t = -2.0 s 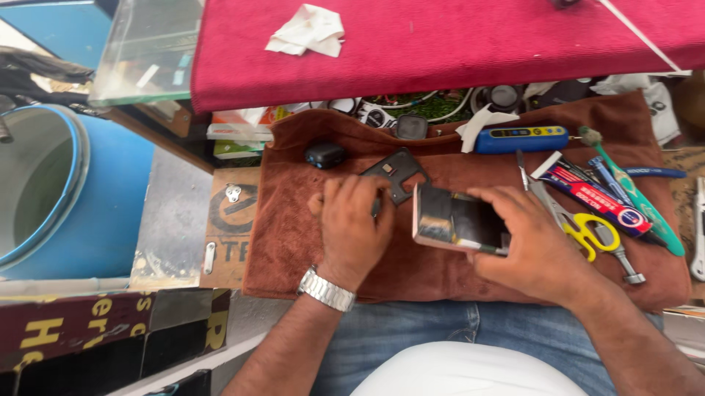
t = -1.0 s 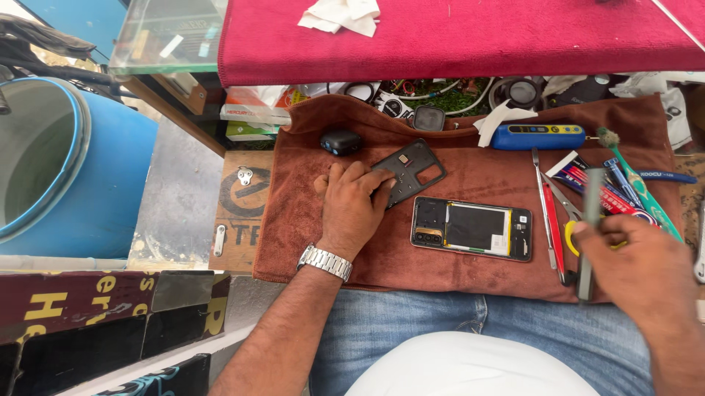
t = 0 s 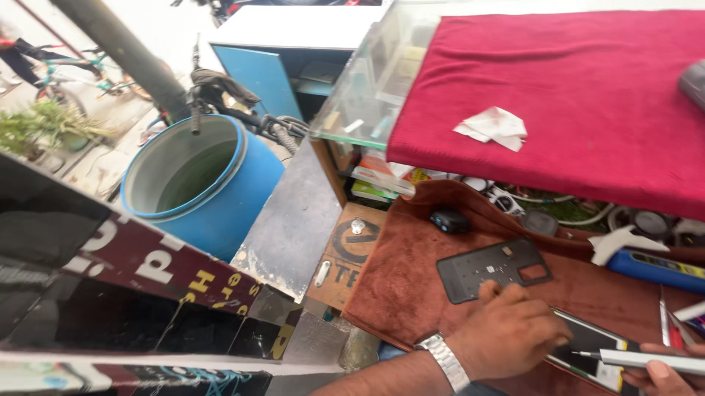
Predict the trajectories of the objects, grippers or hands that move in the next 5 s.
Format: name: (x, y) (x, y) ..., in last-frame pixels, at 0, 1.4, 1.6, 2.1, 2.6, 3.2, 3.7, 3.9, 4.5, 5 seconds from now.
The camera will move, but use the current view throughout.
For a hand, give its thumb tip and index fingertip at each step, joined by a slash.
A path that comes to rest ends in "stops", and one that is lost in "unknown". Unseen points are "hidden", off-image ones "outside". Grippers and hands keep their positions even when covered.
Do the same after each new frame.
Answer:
gray electric screwdriver: (661, 362) (597, 268) (596, 267) (573, 260) (555, 258) (537, 247) (545, 250) (544, 249) (541, 248) (538, 250)
left hand: (556, 345)/(556, 345) (484, 285)/(483, 278) (483, 286)/(483, 277) (478, 298)/(488, 278) (477, 295)/(484, 272) (479, 274)/(469, 274) (409, 224)/(402, 210) (419, 233)/(419, 227) (425, 239)/(429, 228) (428, 242)/(430, 234)
right hand: (660, 352)/(685, 340) (536, 279)/(565, 250) (533, 277)/(565, 246) (522, 279)/(552, 254) (514, 279)/(530, 252) (509, 274)/(519, 248) (513, 275)/(524, 252) (512, 275)/(520, 252) (510, 274)/(517, 252) (509, 276)/(513, 256)

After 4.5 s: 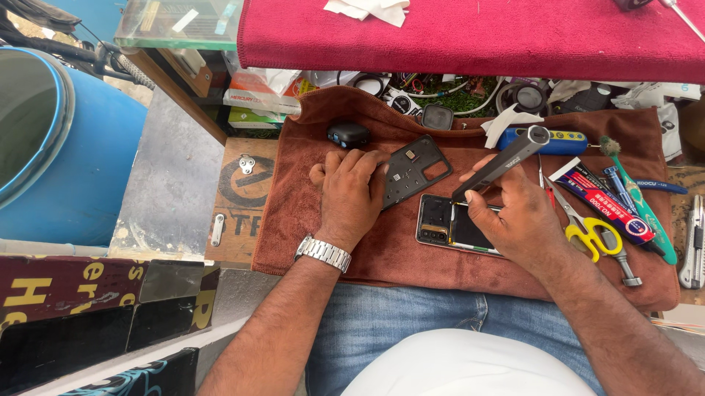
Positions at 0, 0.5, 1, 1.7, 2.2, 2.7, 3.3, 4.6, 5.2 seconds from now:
gray electric screwdriver: (500, 164) (497, 166) (532, 161) (530, 171) (485, 186) (490, 189) (531, 164) (544, 194) (526, 197)
left hand: (383, 170)/(385, 157) (386, 172)/(387, 163) (390, 175)/(390, 165) (402, 185)/(399, 175) (401, 181)/(398, 175) (403, 182)/(398, 174) (401, 184)/(401, 176) (441, 214)/(438, 209) (436, 239)/(443, 220)
right hand: (469, 195)/(477, 172) (469, 196)/(473, 176) (490, 193)/(505, 162) (486, 200)/(504, 171) (469, 207)/(461, 194) (471, 209)/(458, 195) (486, 194)/(478, 176) (502, 207)/(508, 190) (478, 222)/(482, 203)

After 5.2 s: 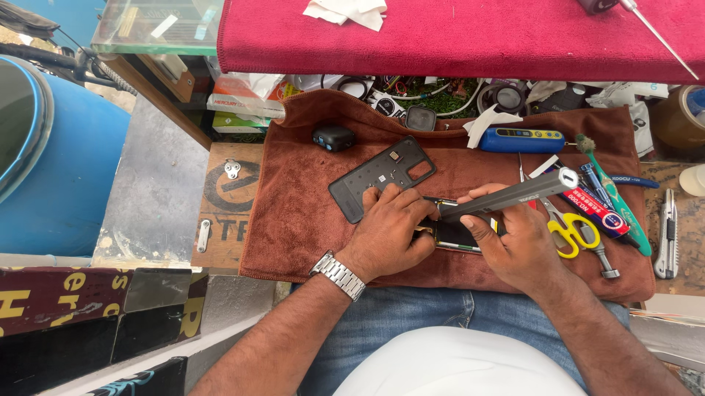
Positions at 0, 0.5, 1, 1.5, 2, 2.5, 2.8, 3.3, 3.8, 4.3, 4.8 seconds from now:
gray electric screwdriver: (508, 196) (479, 195) (475, 189) (474, 192) (473, 191) (471, 191) (468, 195) (517, 184) (524, 191) (516, 204) (491, 218)
left hand: (423, 239)/(430, 220) (409, 192)/(403, 191) (373, 163)/(360, 184) (373, 182)/(372, 171) (377, 200)/(374, 199) (404, 201)/(387, 198) (411, 218)/(403, 213) (427, 230)/(418, 222) (432, 234)/(424, 226) (435, 249)/(431, 233) (429, 255)/(432, 241)
right hand: (462, 221)/(466, 203) (453, 224)/(451, 203) (448, 219)/(450, 199) (448, 222)/(450, 200) (447, 221)/(449, 201) (446, 223)/(447, 201) (448, 223)/(445, 205) (471, 214)/(475, 187) (476, 218)/(483, 193) (469, 231)/(472, 209) (458, 247)/(455, 224)

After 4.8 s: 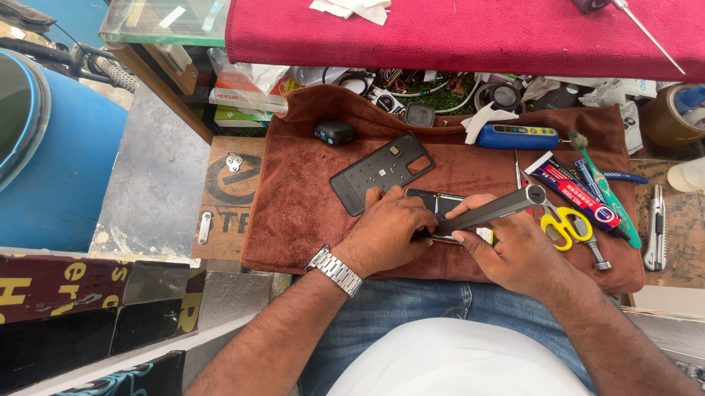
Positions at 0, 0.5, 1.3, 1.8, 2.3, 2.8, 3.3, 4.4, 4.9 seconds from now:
gray electric screwdriver: (489, 211) (484, 220) (523, 211) (536, 212) (526, 210) (509, 211) (524, 208) (516, 228) (521, 212)
left hand: (427, 248)/(430, 235) (426, 250)/(435, 203) (428, 248)/(431, 241) (434, 233)/(435, 228) (432, 231)/(433, 224) (428, 252)/(430, 237) (429, 245)/(434, 232) (430, 251)/(436, 228) (424, 249)/(432, 215)
right hand: (456, 239)/(454, 218) (457, 243)/(454, 221) (480, 237)/(482, 216) (487, 230)/(492, 209) (475, 228)/(487, 205) (466, 237)/(467, 219) (475, 234)/(479, 210) (469, 243)/(472, 225) (476, 234)/(484, 210)

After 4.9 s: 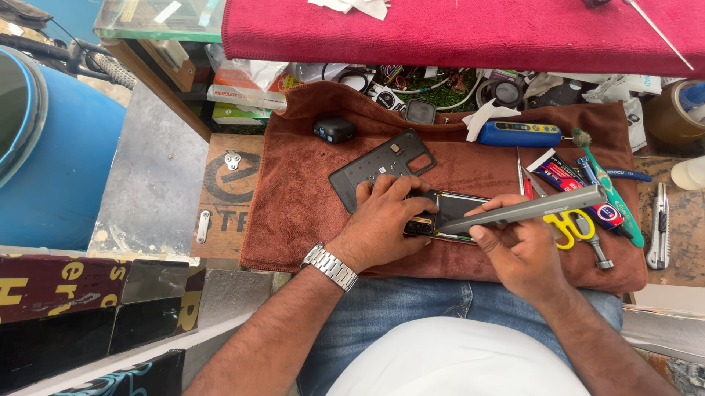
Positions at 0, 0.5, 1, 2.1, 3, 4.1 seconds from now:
gray electric screwdriver: (521, 210) (523, 201) (522, 202) (523, 199) (471, 217) (481, 208)
left hand: (424, 247)/(431, 213) (423, 248)/(425, 219) (422, 248)/(426, 218) (424, 247)/(426, 217) (425, 250)/(427, 212) (397, 176)/(385, 180)
right hand: (476, 232)/(484, 208) (486, 217)/(488, 206) (485, 220)/(488, 206) (484, 220)/(488, 205) (446, 242)/(447, 220) (450, 234)/(457, 210)

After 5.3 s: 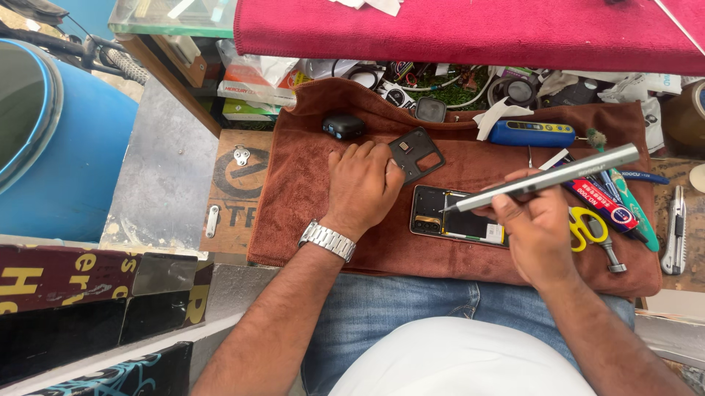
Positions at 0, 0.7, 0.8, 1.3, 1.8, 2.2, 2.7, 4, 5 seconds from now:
gray electric screwdriver: (544, 180) (522, 172) (523, 172) (520, 178) (490, 160) (471, 156) (465, 150) (452, 144) (456, 138)
left hand: (393, 165)/(387, 165) (425, 201)/(424, 196) (425, 202)/(423, 197) (422, 197)/(420, 191) (419, 202)/(421, 191) (415, 209)/(419, 187) (414, 210)/(416, 187) (390, 178)/(390, 169) (408, 187)/(407, 175)
right hand: (498, 196)/(505, 182) (488, 182)/(492, 172) (487, 184)/(492, 172) (472, 193)/(484, 172) (451, 186)/(455, 163) (441, 186)/(443, 162) (438, 184)/(441, 160) (430, 180)/(432, 158) (436, 176)/(437, 156)

